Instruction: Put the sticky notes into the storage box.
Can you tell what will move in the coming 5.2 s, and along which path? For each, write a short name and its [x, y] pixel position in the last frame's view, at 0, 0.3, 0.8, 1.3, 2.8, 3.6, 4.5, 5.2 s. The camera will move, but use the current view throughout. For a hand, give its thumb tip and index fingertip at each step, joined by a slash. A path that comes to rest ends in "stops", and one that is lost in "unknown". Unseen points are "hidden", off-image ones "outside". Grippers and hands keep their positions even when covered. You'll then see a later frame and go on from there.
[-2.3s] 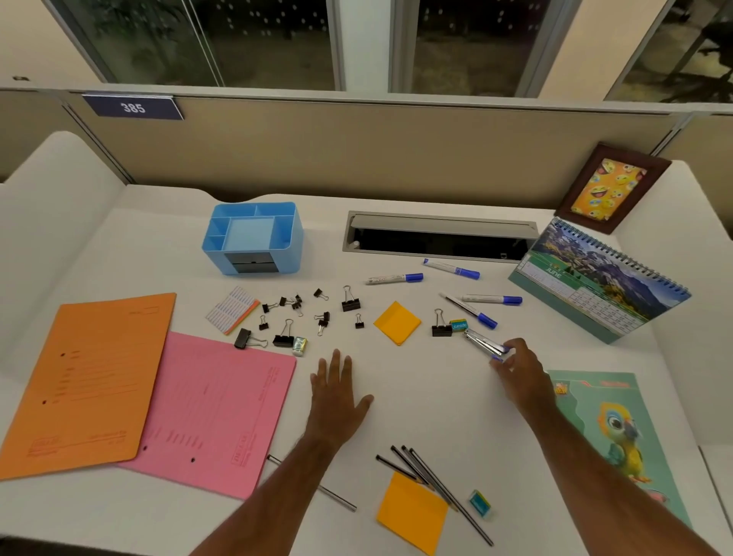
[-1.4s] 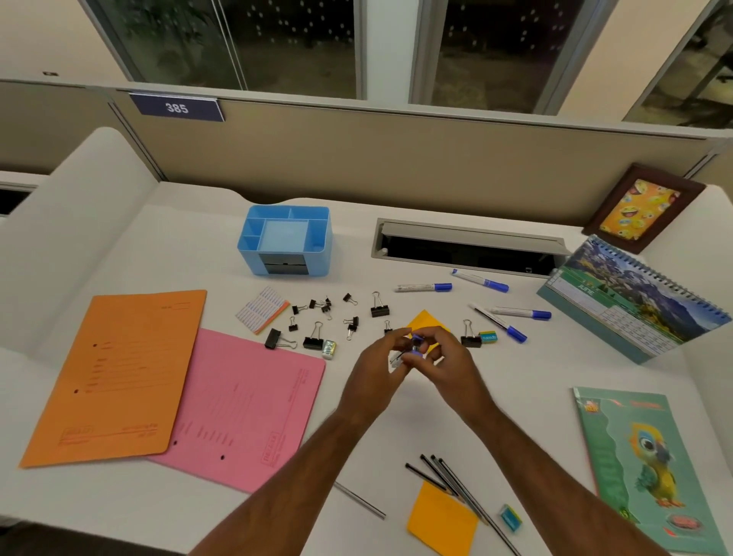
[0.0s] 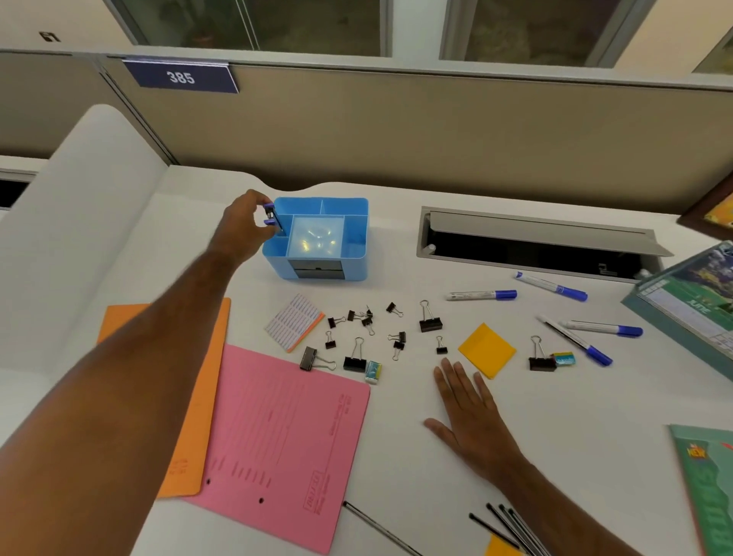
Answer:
small blue and silver stapler: [273, 217] [278, 226] [287, 226] stops
orange sticky note pad: [487, 350] [487, 350] [487, 350] [487, 350] [481, 355] [365, 231] [349, 241] [349, 241]
left hand: [276, 229]/[268, 209] [281, 238]/[273, 216] [287, 247]/[273, 223] [346, 366]/[333, 340] [442, 410]/[433, 373] [440, 415]/[431, 376] [304, 324]/[286, 304] [310, 329]/[283, 309]
right hand: [428, 416]/[442, 370] [429, 416]/[441, 370] [428, 416]/[441, 369] [431, 411]/[437, 371] [494, 345]/[492, 338] [379, 225]/[379, 223] [406, 268]/[383, 268] [413, 307]/[396, 304]

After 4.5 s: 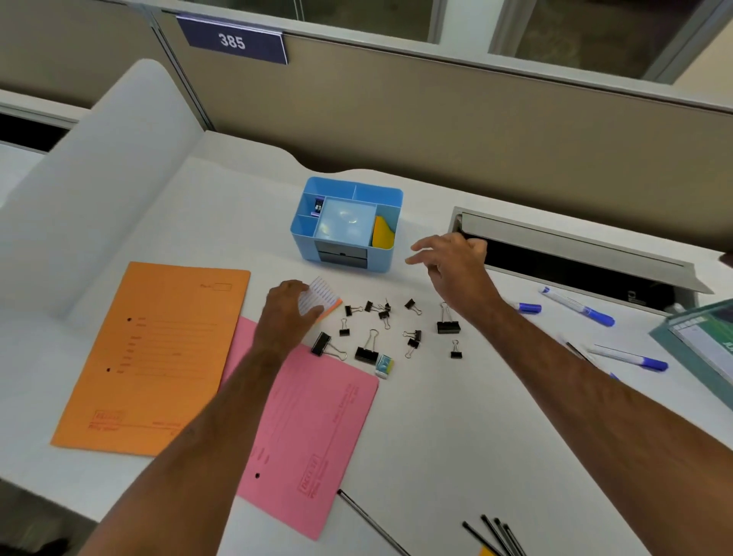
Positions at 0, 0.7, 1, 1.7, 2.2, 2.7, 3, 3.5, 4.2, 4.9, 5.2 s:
multicolour sticky note pad with printed backing: [320, 300] [321, 300] [321, 305] [372, 271] [399, 225] [394, 224] [384, 228] stops
left hand: [322, 308]/[306, 285] [327, 314]/[302, 290] [323, 309]/[307, 292] [378, 272]/[370, 268] [355, 283]/[335, 265] [350, 301]/[324, 276] [348, 305]/[324, 279] [356, 316]/[335, 288] [412, 400]/[396, 355] [452, 510]/[447, 482] [469, 546]/[467, 540]
right hand: [434, 266]/[410, 262] [435, 307]/[418, 301] [426, 313]/[413, 306] [402, 273]/[388, 262] [425, 229]/[407, 225] [400, 216]/[394, 213] [409, 234]/[395, 216] [445, 311]/[437, 293] [491, 436]/[507, 392] [520, 541]/[541, 479] outside/[545, 489]

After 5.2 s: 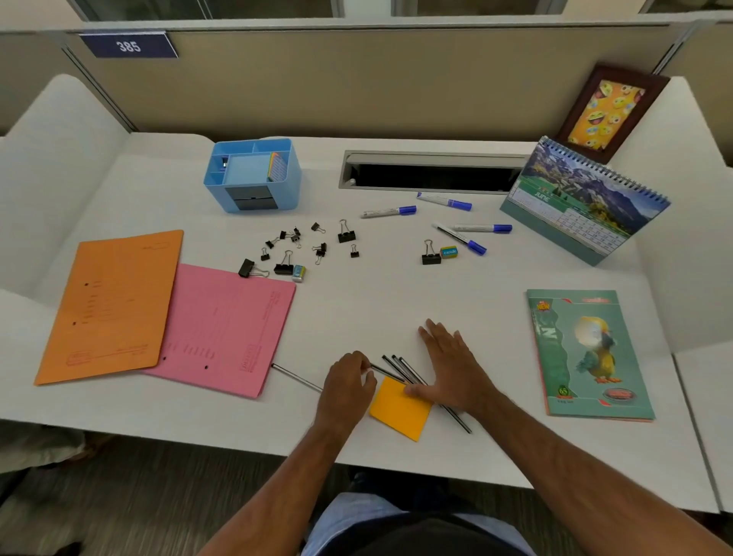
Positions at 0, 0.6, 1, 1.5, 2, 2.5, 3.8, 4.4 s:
orange sticky note pad: [400, 408] [400, 408] [397, 404] [370, 342] [341, 292] [310, 220] [277, 168] [277, 168]
left hand: [371, 374]/[369, 370] [375, 372]/[375, 368] [387, 378]/[381, 374] [345, 328]/[344, 326] [300, 283]/[295, 274] [260, 272]/[235, 254] [259, 266]/[239, 253] [272, 271]/[244, 254]
right hand: [405, 387]/[423, 324] [405, 389]/[422, 328] [405, 379]/[422, 328] [392, 346]/[395, 318] [356, 287]/[350, 283] [317, 209]/[312, 205] [286, 159]/[286, 164] [349, 241]/[349, 242]

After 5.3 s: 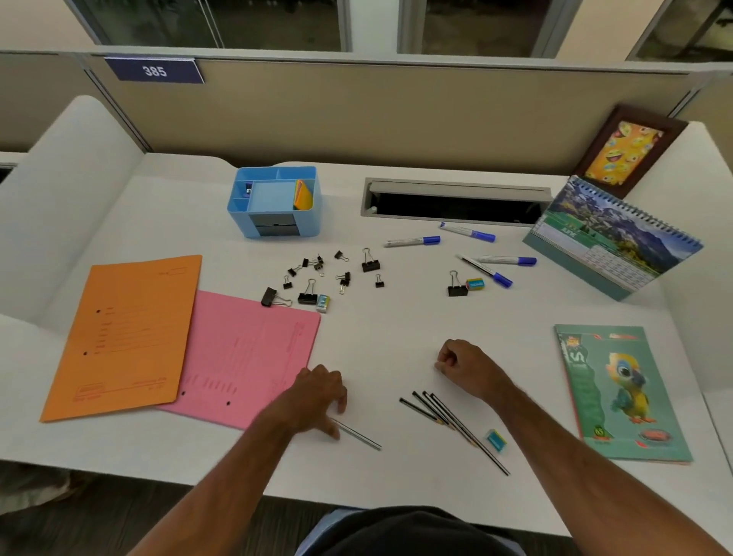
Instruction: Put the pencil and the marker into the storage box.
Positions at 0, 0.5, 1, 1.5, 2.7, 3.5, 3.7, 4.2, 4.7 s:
long grey striped pencil: [342, 426] [353, 428] [334, 296] [280, 159] [318, 172] stops
short dark pencil: [420, 412] [420, 412] [420, 412] [420, 412] [424, 415] [389, 335] [388, 313] [335, 265] [291, 204]
left hand: [340, 431]/[339, 406] [352, 421]/[352, 415] [338, 299]/[340, 281] [274, 149]/[275, 153] [304, 193]/[288, 169] [367, 308]/[375, 314] [380, 315]/[378, 309] [329, 265]/[326, 258] [282, 199]/[280, 194]
right hand: [438, 365]/[443, 366] [449, 362]/[451, 364] [425, 365]/[428, 364] [422, 342]/[433, 347] [400, 404]/[411, 391] [395, 315]/[396, 318] [398, 300]/[399, 304] [408, 387]/[423, 377] [405, 387]/[415, 382]

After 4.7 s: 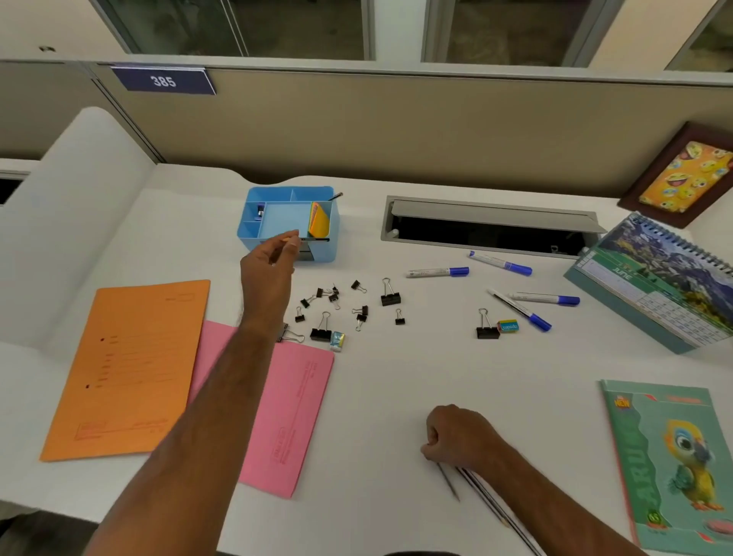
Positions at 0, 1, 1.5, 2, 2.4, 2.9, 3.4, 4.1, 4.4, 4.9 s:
short striped pencil: [444, 476] [405, 346] [407, 319] [405, 340] [367, 297] [345, 283] [289, 197] hidden hidden hidden
medium grey sharpened pencil: [481, 494] [481, 494] [481, 494] [481, 494] [481, 494] [481, 494] [439, 425] [421, 377] [404, 349] [408, 329]
left hand: [293, 237]/[292, 229] [303, 188]/[298, 186] [336, 261]/[372, 283] [388, 314]/[395, 310] [356, 289]/[354, 280] [334, 273]/[330, 265] [286, 190]/[285, 187] [306, 191]/[301, 181] [326, 210]/[322, 200] [371, 314]/[393, 315]
right hand: [426, 449]/[437, 443] [428, 351]/[427, 351] [420, 339]/[419, 335] [414, 361]/[411, 351] [442, 444]/[453, 438] [445, 460]/[452, 445] [417, 401]/[430, 401] [420, 348]/[425, 356] [426, 331]/[423, 337] [433, 337]/[431, 334]

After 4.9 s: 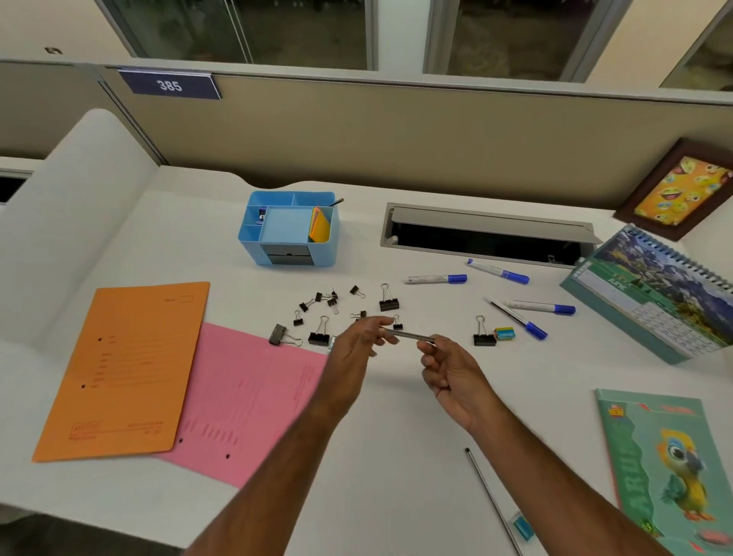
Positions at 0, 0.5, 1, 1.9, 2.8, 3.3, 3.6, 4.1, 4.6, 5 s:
medium grey sharpened pencil: [407, 335] [385, 328] [340, 282] [291, 183] hidden hidden hidden hidden hidden hidden
long grey striped pencil: [494, 502] [494, 502] [497, 509] [442, 432] [403, 330] [398, 318] [379, 305] [305, 202] [309, 183] [318, 195]
left hand: [370, 319]/[392, 320] [378, 317]/[380, 316] [328, 269]/[329, 269] [284, 176]/[282, 180] [321, 208]/[315, 202] [373, 300]/[382, 304] [372, 292]/[374, 288] [297, 194]/[295, 191] [309, 169]/[307, 166] [319, 192]/[318, 189]
right hand: [431, 343]/[429, 340] [435, 391]/[435, 387] [461, 460]/[480, 451] [441, 369]/[445, 374] [447, 321]/[444, 321] [437, 335]/[434, 333] [423, 354]/[417, 350] [419, 376]/[425, 343] [415, 390]/[430, 346] [415, 390]/[430, 345]

